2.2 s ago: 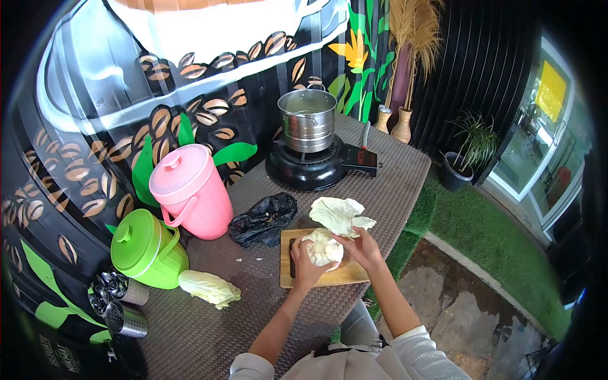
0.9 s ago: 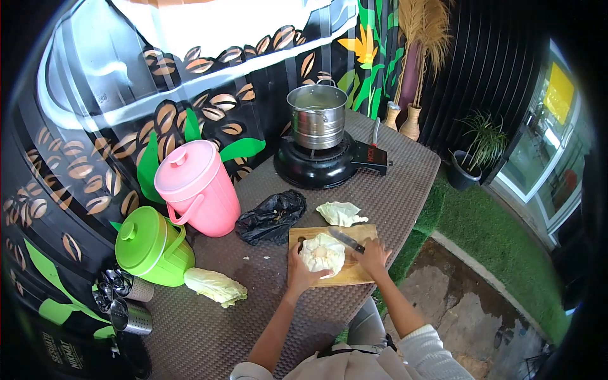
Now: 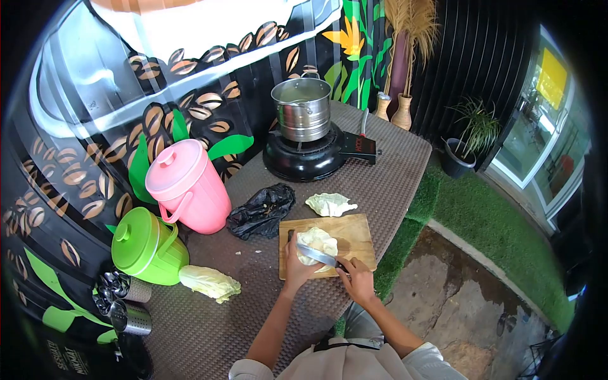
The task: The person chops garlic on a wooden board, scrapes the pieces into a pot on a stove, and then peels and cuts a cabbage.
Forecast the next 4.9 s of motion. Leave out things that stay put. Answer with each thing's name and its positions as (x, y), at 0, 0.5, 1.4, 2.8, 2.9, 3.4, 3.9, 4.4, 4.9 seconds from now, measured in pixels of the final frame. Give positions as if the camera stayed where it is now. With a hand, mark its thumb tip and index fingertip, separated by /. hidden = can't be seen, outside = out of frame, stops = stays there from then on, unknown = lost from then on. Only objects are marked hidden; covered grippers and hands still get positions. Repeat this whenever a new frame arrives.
black-handled kitchen knife: (323, 257) (322, 258) (330, 242) (331, 248) (330, 248) (330, 248) (327, 247) stops
left hand: (325, 263)/(295, 232) (321, 265)/(294, 233) (326, 258)/(298, 243) stops
right hand: (340, 270)/(340, 258) (337, 268)/(337, 256) (340, 260)/(340, 262) (342, 263)/(338, 272) (342, 263)/(338, 271) (341, 263)/(337, 273) (340, 259)/(339, 271) (333, 265)/(340, 264) (333, 265)/(339, 262)

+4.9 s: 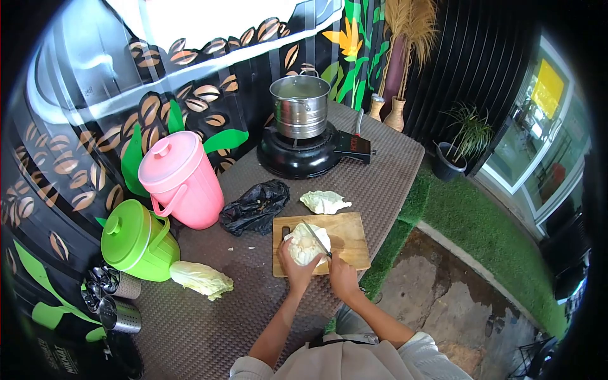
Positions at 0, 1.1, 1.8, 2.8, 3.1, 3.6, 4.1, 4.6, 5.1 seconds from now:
black-handled kitchen knife: (319, 242) (334, 235) (323, 234) (330, 239) (332, 237) (325, 228) (321, 238) stops
left hand: (320, 256)/(292, 238) (319, 256)/(299, 233) (316, 261)/(305, 233) (316, 264)/(309, 232) (312, 262)/(302, 230) (314, 247)/(304, 231) (314, 253)/(304, 236) stops
right hand: (329, 263)/(334, 259) (338, 255)/(343, 251) (337, 245)/(339, 248) (345, 250)/(349, 250) (344, 248)/(347, 248) (339, 239)/(341, 243) (334, 250)/(338, 256) (332, 251)/(338, 261) (333, 250)/(340, 263)

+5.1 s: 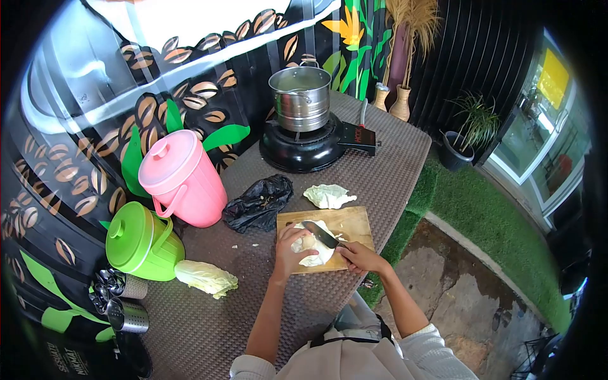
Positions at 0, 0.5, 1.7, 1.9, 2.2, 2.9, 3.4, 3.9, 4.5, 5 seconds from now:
black-handled kitchen knife: (326, 237) (322, 240) (322, 241) (322, 240) (320, 242) (326, 239) (322, 243) (324, 239) (332, 236) (344, 231)
right hand: (337, 248)/(344, 262) (330, 256)/(339, 256) (334, 257)/(340, 252) (334, 256)/(340, 252) (335, 263)/(337, 258) (331, 258)/(337, 252) (334, 258)/(337, 254) (328, 259)/(335, 256) (337, 255)/(343, 251) (347, 249)/(351, 251)

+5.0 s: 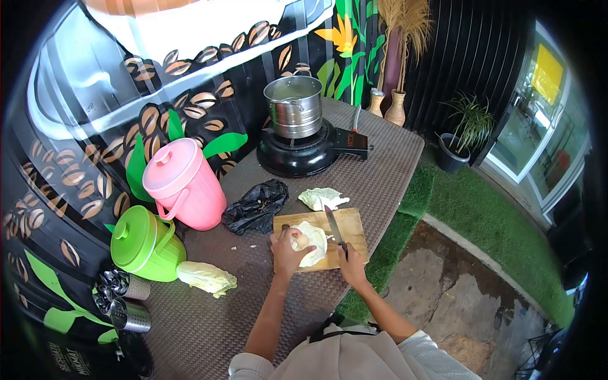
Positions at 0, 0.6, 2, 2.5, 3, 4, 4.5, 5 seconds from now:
black-handled kitchen knife: (335, 230) (329, 218) (313, 222) (329, 245) (338, 249) (339, 248) (332, 245) (328, 245)
left hand: (313, 249)/(300, 236) (313, 245)/(297, 234) (313, 247)/(298, 233) (315, 254)/(297, 236) (314, 256)/(300, 235) (313, 255)/(300, 235) (313, 254)/(297, 240) (298, 235)/(302, 226)
right hand: (339, 247)/(343, 250) (337, 231)/(339, 229) (327, 235)/(326, 245) (340, 255)/(341, 261) (349, 253)/(352, 265) (354, 253)/(353, 265) (338, 259)/(340, 265) (335, 257)/(337, 265)

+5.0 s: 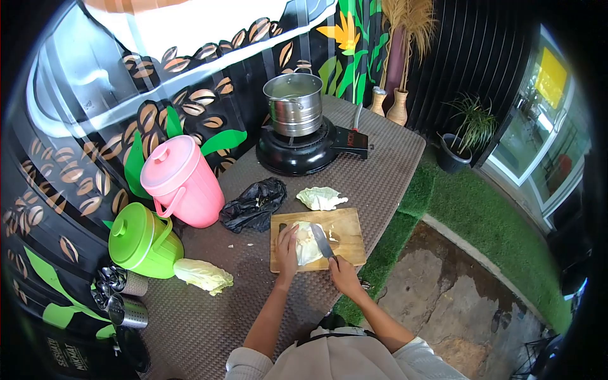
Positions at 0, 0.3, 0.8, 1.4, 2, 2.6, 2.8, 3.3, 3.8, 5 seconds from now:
black-handled kitchen knife: (325, 246) (324, 244) (318, 244) (320, 242) (319, 243) (316, 240) (316, 237) (316, 235) (318, 239) (320, 230)
left hand: (295, 235)/(298, 226) (297, 241)/(299, 230) (297, 240)/(297, 230) (310, 243)/(295, 228) (319, 258)/(289, 229) stops
right hand: (331, 258)/(333, 266) (328, 256)/(332, 261) (321, 257)/(322, 263) (323, 250)/(323, 260) (321, 256)/(321, 264) (317, 254)/(317, 262) (318, 252)/(321, 259) (322, 248)/(324, 254) (327, 254)/(327, 261) (332, 238)/(329, 242)

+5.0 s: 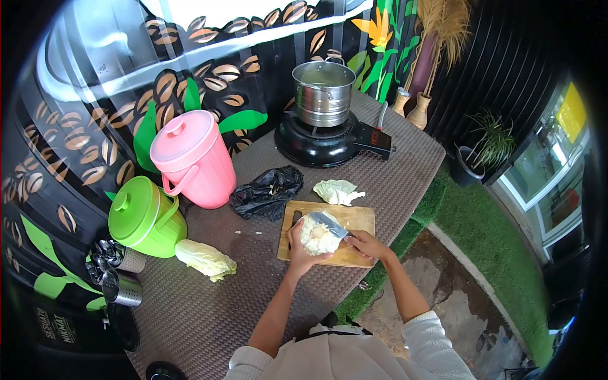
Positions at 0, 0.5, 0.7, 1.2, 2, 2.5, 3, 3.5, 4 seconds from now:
left hand: (331, 253)/(301, 219) (331, 256)/(303, 220) (330, 255)/(301, 220) (330, 254)/(301, 221) (332, 254)/(300, 221) (332, 249)/(300, 221) (329, 247)/(300, 221) (325, 245)/(298, 221) (326, 242)/(298, 219)
right hand: (347, 239)/(343, 241) (346, 236)/(352, 244) (340, 237)/(348, 244) (333, 244)/(336, 253) (339, 240)/(343, 243) (332, 241)/(334, 251) (328, 251)/(325, 258) (327, 248)/(326, 256) (326, 250)/(325, 253)

